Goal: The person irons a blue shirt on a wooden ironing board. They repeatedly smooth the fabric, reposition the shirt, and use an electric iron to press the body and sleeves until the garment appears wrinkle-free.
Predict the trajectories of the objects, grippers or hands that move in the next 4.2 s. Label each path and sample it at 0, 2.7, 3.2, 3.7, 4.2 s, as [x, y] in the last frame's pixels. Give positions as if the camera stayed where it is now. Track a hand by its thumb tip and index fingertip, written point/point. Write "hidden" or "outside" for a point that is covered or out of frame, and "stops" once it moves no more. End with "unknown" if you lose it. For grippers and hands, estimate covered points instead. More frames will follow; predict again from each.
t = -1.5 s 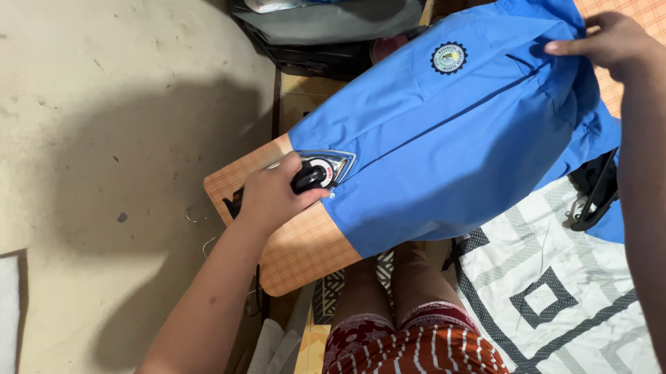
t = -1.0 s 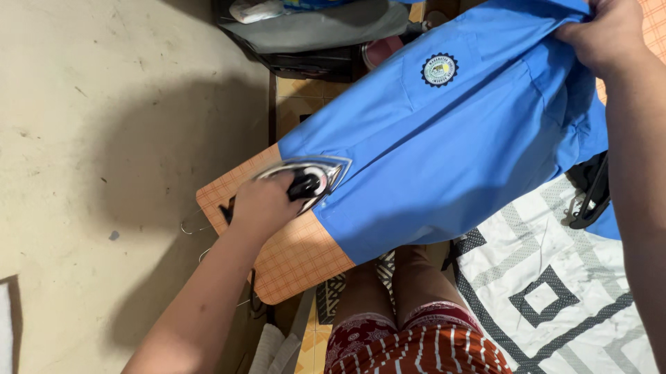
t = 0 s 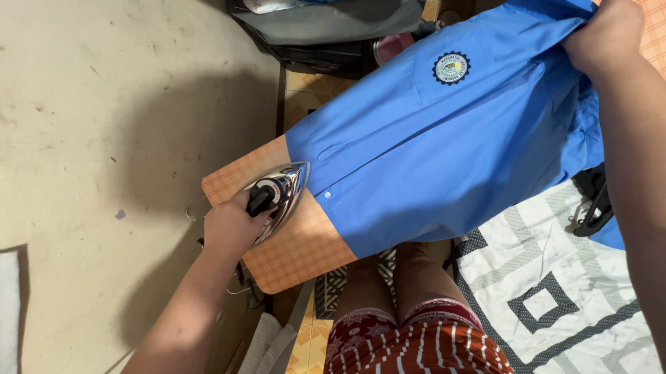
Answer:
black and chrome electric iron: [266, 202] [205, 271] [203, 275] [187, 277] [187, 277]
blue shirt with round badge: [447, 140] hidden [451, 111] [433, 132] [427, 145]
left hand: [273, 211]/[253, 201] [202, 253]/[190, 268] [191, 242]/[165, 271] [270, 181]/[273, 192] [268, 176]/[270, 177]

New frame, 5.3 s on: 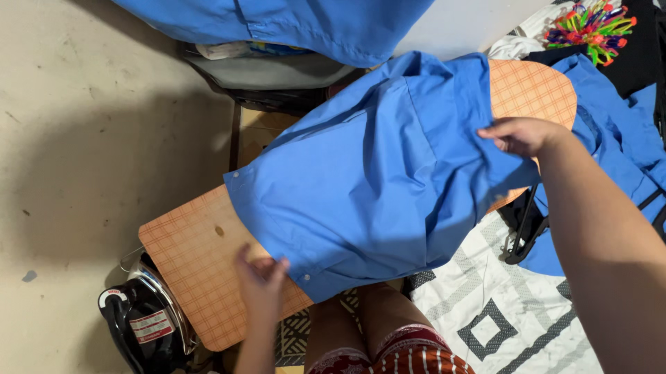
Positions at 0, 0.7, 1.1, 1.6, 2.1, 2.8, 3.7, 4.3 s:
black and chrome electric iron: [148, 322] [148, 322] [148, 322] [146, 311] [130, 348] [292, 208] [374, 169] [398, 161]
blue shirt with round badge: [375, 171] [376, 169] [374, 171] [380, 170] [377, 167] [375, 175] [362, 186] [360, 191]
left hand: [283, 259]/[247, 245] [272, 190]/[244, 170] [275, 189]/[231, 169] [144, 301]/[88, 311] [117, 327]/[110, 338] [308, 216]/[282, 217] [396, 152]/[366, 159] [414, 151]/[388, 157]
right hand: [485, 122]/[481, 127] [466, 102]/[501, 81] [491, 92]/[501, 79] [424, 122]/[443, 87] [477, 120]/[487, 106] [488, 119]/[491, 113] [477, 127]/[475, 126] [473, 130]/[477, 129]

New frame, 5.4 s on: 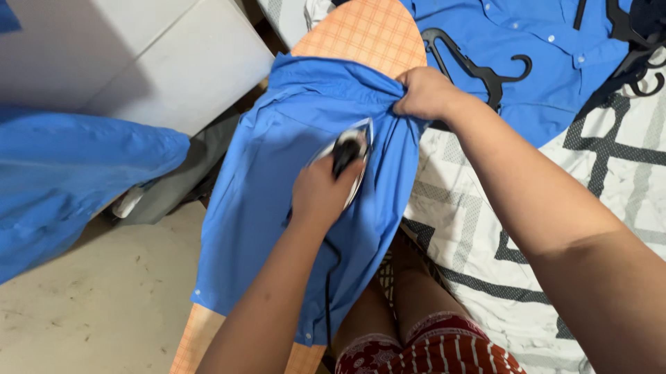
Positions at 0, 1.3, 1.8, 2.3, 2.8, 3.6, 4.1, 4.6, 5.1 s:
black and chrome electric iron: [341, 166] [295, 218] [329, 146] [277, 180] [262, 261] [328, 218] [341, 171] [246, 322] [270, 222]
blue shirt with round badge: [302, 192] [310, 195] [303, 196] [307, 200] [309, 189] [310, 187] [300, 169] [331, 166] [334, 160]
left hand: [363, 164]/[339, 173] [305, 207]/[294, 214] [335, 129]/[320, 136] [281, 156]/[268, 174] [274, 260]/[261, 267] [357, 217]/[333, 227] [369, 162]/[348, 168] [247, 322]/[247, 323] [285, 212]/[274, 218]
right hand: [396, 112]/[394, 95] [368, 82]/[374, 78] [366, 79]/[368, 72] [368, 77]/[367, 72] [364, 94]/[375, 74] [365, 76]/[363, 74] [359, 87]/[370, 68] [381, 68]/[380, 56] [385, 52]/[382, 42]

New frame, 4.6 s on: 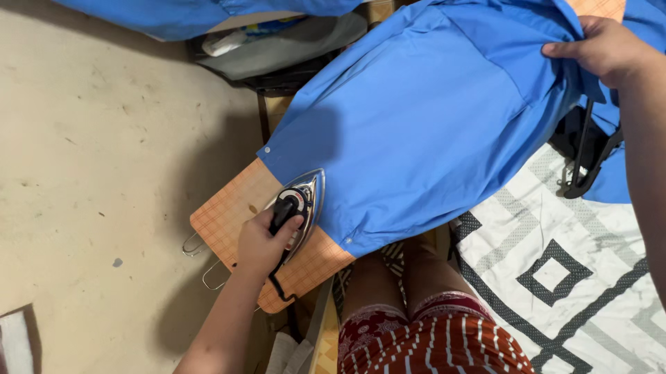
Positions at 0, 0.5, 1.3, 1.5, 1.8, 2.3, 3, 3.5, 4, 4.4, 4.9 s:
black and chrome electric iron: [291, 216] [366, 137] [351, 208] [392, 183] [388, 178] [352, 191] [307, 174] [247, 225] [216, 227] stops
blue shirt with round badge: [421, 125] [425, 121] [411, 122] [409, 120] [410, 118] [412, 116] [426, 116] [419, 114] [400, 114] [406, 114] [386, 106]
left hand: [301, 216]/[292, 217] [396, 135]/[373, 137] [370, 226]/[344, 226] [418, 195]/[387, 195] [413, 190]/[386, 189] [375, 202]/[354, 206] [310, 167]/[303, 178] [235, 202]/[234, 212] [320, 216]/[298, 213] [298, 211]/[281, 203] [322, 217]/[296, 207]
right hand: [546, 52]/[549, 40] [559, 38]/[560, 27] [546, 38]/[544, 41] [546, 38]/[544, 39] unknown

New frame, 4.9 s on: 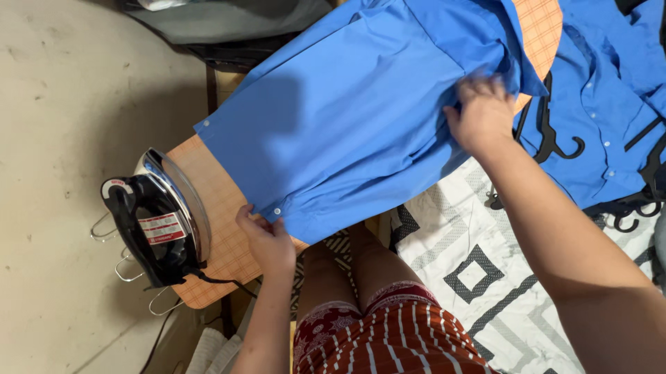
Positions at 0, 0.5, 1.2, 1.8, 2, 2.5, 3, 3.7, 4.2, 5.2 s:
blue shirt with round badge: [359, 114] [354, 105] [358, 108] [360, 107] [358, 107] [361, 106] [362, 106] [364, 108] [360, 102] [368, 101]
left hand: [279, 219]/[251, 206] [295, 202]/[292, 192] [295, 196]/[295, 193] [310, 216]/[311, 200] [339, 233]/[330, 218] [324, 242]/[334, 234] [322, 243]/[331, 236] [310, 213]/[310, 194] [332, 213]/[314, 185] [344, 236]/[328, 197]
right hand: [446, 110]/[465, 79] [444, 112]/[444, 102] [474, 93]/[470, 89] [474, 86]/[468, 85] [453, 122]/[448, 115] [462, 109]/[477, 92] [482, 96]/[481, 87] [471, 96]/[482, 79] [436, 123]/[437, 87] [481, 19]/outside

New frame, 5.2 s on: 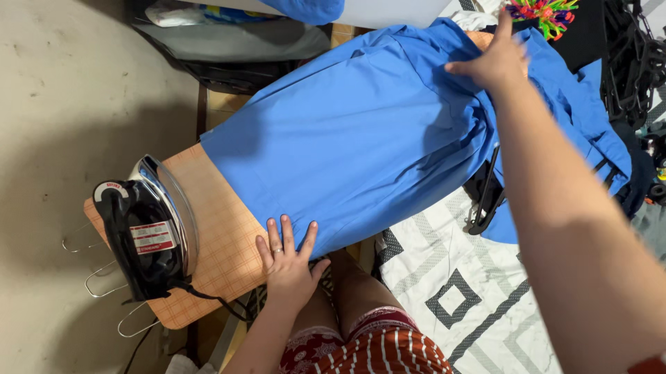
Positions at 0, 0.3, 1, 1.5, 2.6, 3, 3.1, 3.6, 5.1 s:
black and chrome electric iron: [148, 231] [148, 231] [148, 231] [148, 231] [148, 231] [148, 231] [148, 231] [148, 231] [156, 250]
blue shirt with round badge: [354, 135] [356, 129] [357, 150] [359, 152] [348, 155] [345, 157] [344, 155] [344, 151] [361, 158]
left hand: [328, 262]/[314, 223] [329, 262]/[317, 225] [309, 228]/[289, 197] [319, 272]/[330, 260] [317, 259]/[319, 256] [306, 270]/[308, 275] [305, 272]/[306, 276] [282, 236]/[298, 246] [142, 245]/[135, 254]
right hand: [452, 71]/[483, 27] [462, 58]/[477, 36] [431, 175]/[438, 167] [431, 188]/[442, 191] [413, 178]/[434, 158] [411, 166]/[451, 151] [409, 172]/[437, 158] [414, 138]/[414, 151] [334, 232]/[360, 174]

